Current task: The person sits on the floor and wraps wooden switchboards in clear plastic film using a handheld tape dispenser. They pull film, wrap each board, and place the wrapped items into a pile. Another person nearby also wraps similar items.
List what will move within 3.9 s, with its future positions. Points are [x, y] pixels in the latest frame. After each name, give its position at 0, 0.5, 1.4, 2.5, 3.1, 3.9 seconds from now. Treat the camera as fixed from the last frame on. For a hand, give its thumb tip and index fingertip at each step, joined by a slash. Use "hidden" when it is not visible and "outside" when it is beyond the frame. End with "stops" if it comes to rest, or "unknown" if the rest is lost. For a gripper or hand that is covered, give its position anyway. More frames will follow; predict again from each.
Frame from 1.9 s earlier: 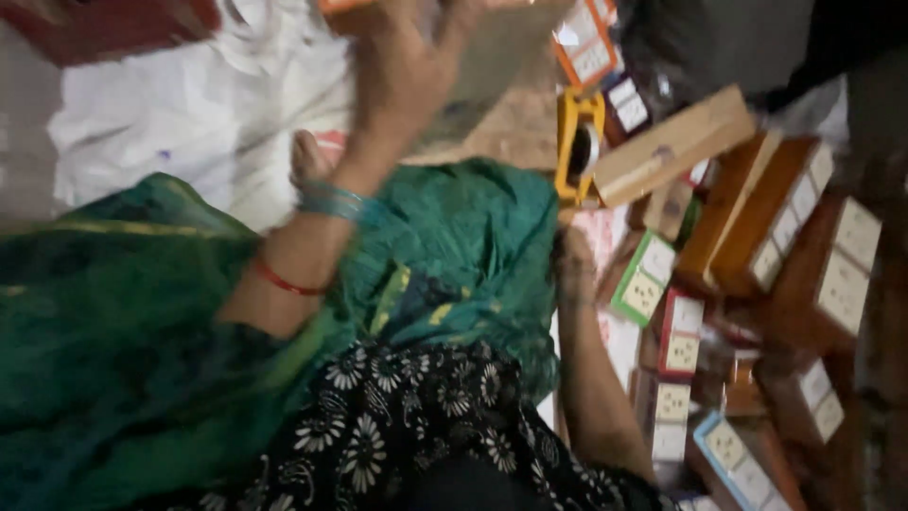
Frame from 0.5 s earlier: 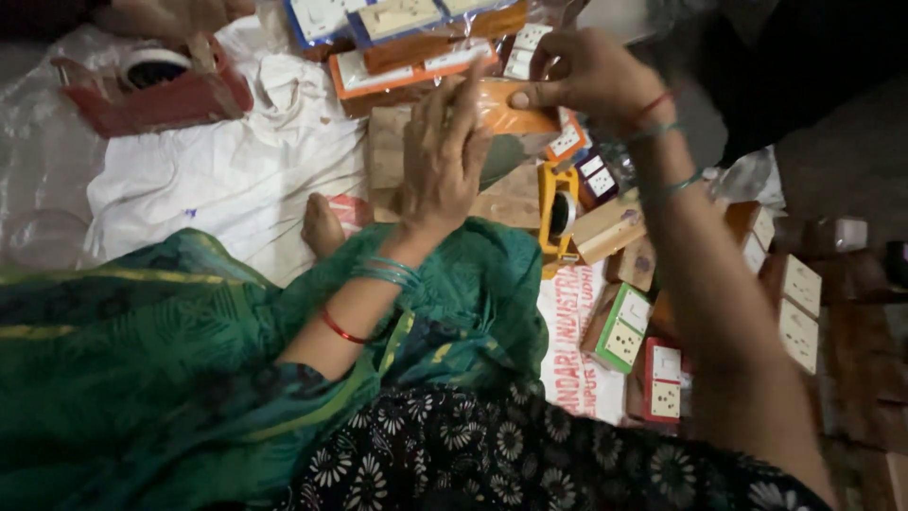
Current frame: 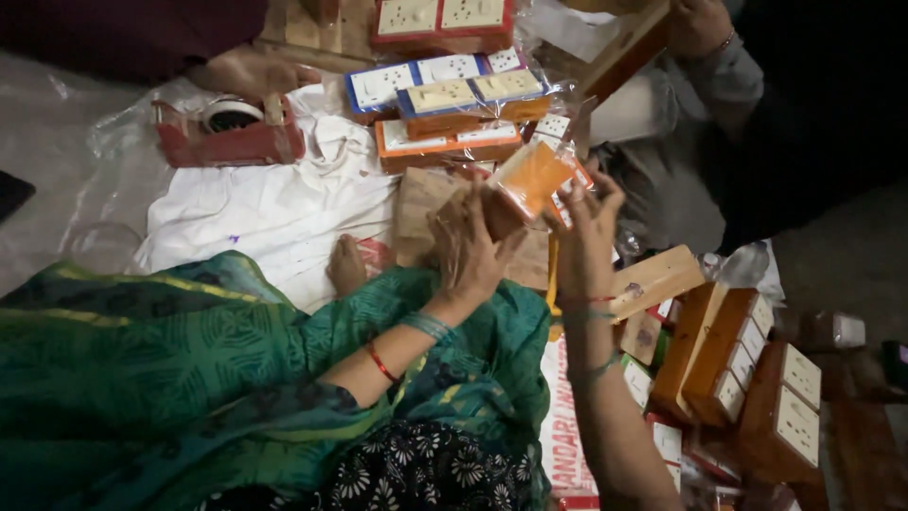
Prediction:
long orange wooden switchboard in clear plastic: [522, 192] [479, 199] [487, 216] [504, 202] [504, 205] [510, 209]
left hand: [521, 232]/[467, 178] [487, 153]/[484, 148] [499, 172]/[492, 154] [520, 226]/[514, 177] [492, 204]/[494, 182] [496, 202]/[502, 186]
right hand: [581, 191]/[590, 178] [485, 193]/[535, 145] [529, 182]/[545, 137] [489, 279]/[494, 272] [485, 276]/[488, 270] [510, 274]/[514, 267]

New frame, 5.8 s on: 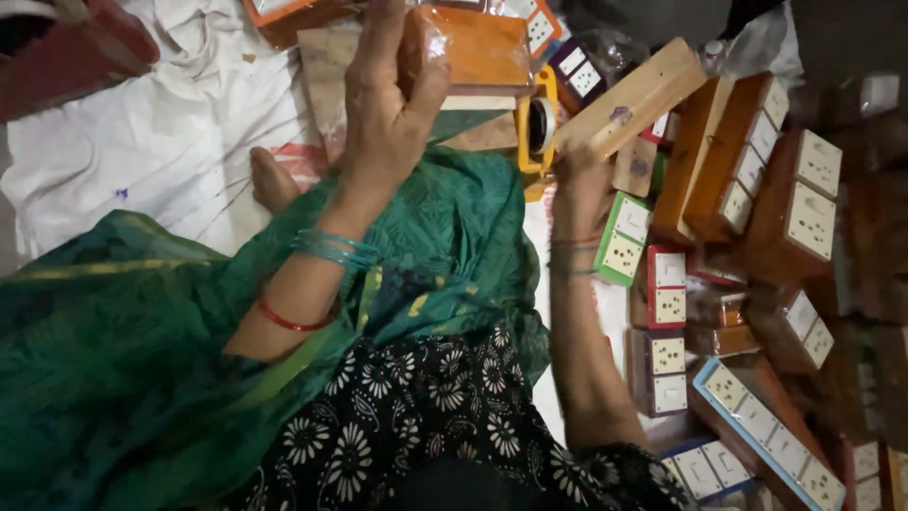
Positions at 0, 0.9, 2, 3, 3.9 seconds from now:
long orange wooden switchboard in clear plastic: [461, 78] [448, 79] [411, 24] [433, 3] outside
left hand: [436, 55]/outside [436, 71]/outside [473, 51]/outside [446, 19]/outside [451, 17]/outside
right hand: [576, 134]/[576, 141] [422, 52]/outside [441, 107]/[449, 62] [562, 155]/[557, 158] [523, 29]/[514, 16]

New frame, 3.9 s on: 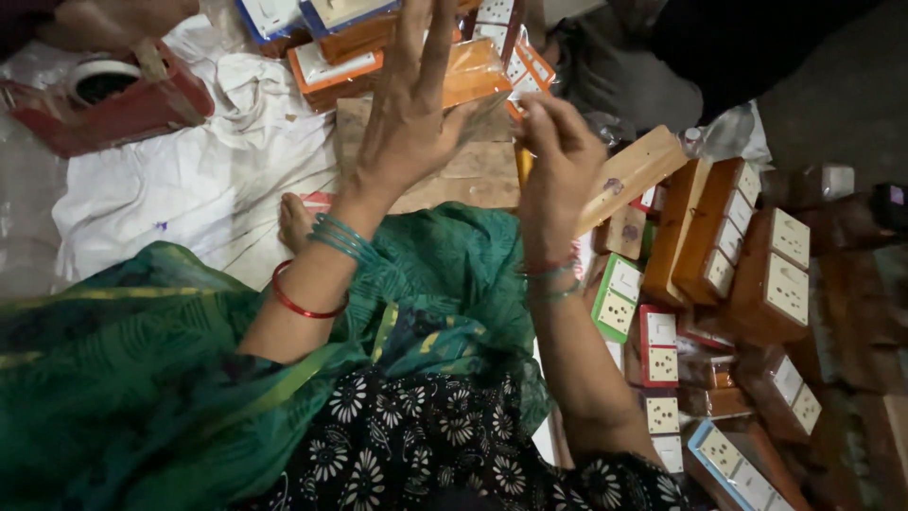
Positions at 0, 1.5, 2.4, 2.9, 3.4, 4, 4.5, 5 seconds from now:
long orange wooden switchboard in clear plastic: [461, 88] [414, 115] [413, 110] [411, 114] [407, 118] [436, 115] [458, 106] [457, 107]
left hand: [475, 101]/[439, 6] [404, 173]/[380, 137] [405, 190]/[361, 124] [405, 193]/[360, 126] [404, 198]/[363, 131] [413, 194]/[374, 133] stops
right hand: [535, 114]/[526, 103] [417, 208]/[427, 205] [416, 205]/[425, 203] [416, 207]/[424, 205] [416, 207]/[425, 207] [432, 209]/[435, 208] [440, 205]/[444, 203] [441, 204]/[442, 203]

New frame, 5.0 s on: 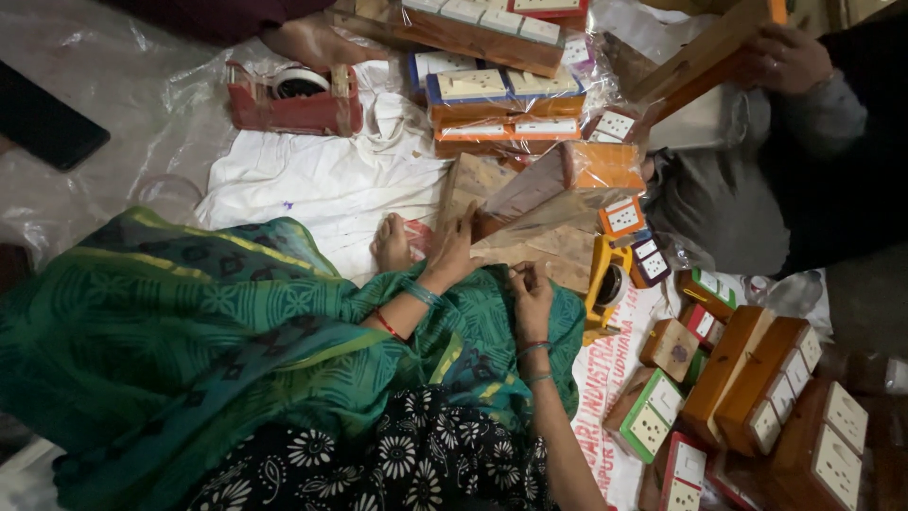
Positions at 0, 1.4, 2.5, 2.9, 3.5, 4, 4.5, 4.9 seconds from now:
long orange wooden switchboard in clear plastic: [559, 193] [492, 216] [489, 220] [497, 219] [493, 217] [502, 221] stops
left hand: [490, 258]/[475, 189] [515, 230]/[529, 176] [491, 225]/[495, 193] [487, 228]/[494, 198] [447, 225]/[460, 192] [466, 230]/[484, 201] [498, 236]/[517, 213] [492, 231]/[507, 204]
right hand: [512, 270]/[513, 270] [496, 265]/[501, 267] stops

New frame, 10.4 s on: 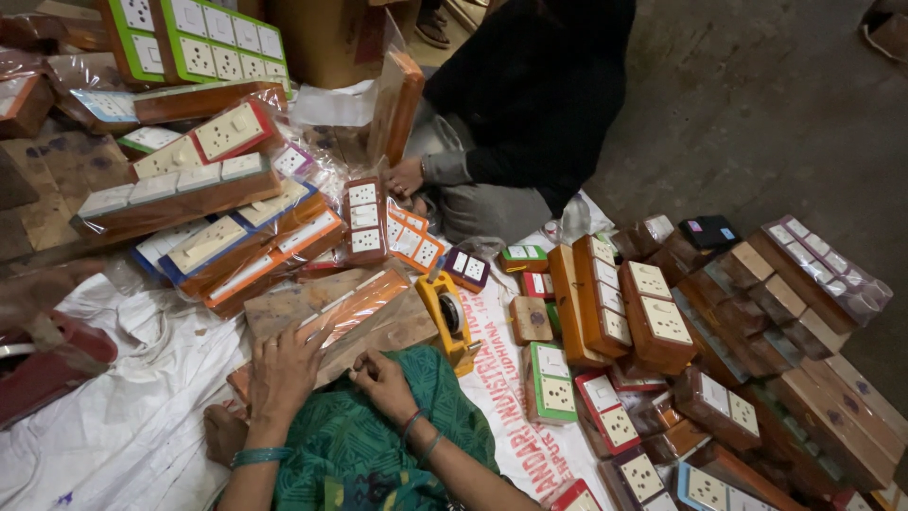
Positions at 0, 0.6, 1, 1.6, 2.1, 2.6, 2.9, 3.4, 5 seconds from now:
left hand: [320, 352]/[330, 323] [321, 350]/[329, 321] [322, 348]/[330, 320] [320, 350]/[329, 322] [321, 348]/[330, 321] [301, 374]/[274, 323] [274, 393]/[241, 348] [281, 377]/[268, 342] [340, 355]/[338, 323]
right hand: [353, 373]/[357, 370] [352, 373]/[358, 369] [353, 371]/[358, 368] [352, 373]/[358, 369] [352, 373]/[357, 370] [352, 373]/[358, 370] [353, 376]/[358, 371] [351, 373]/[358, 370] [453, 323]/[453, 326]

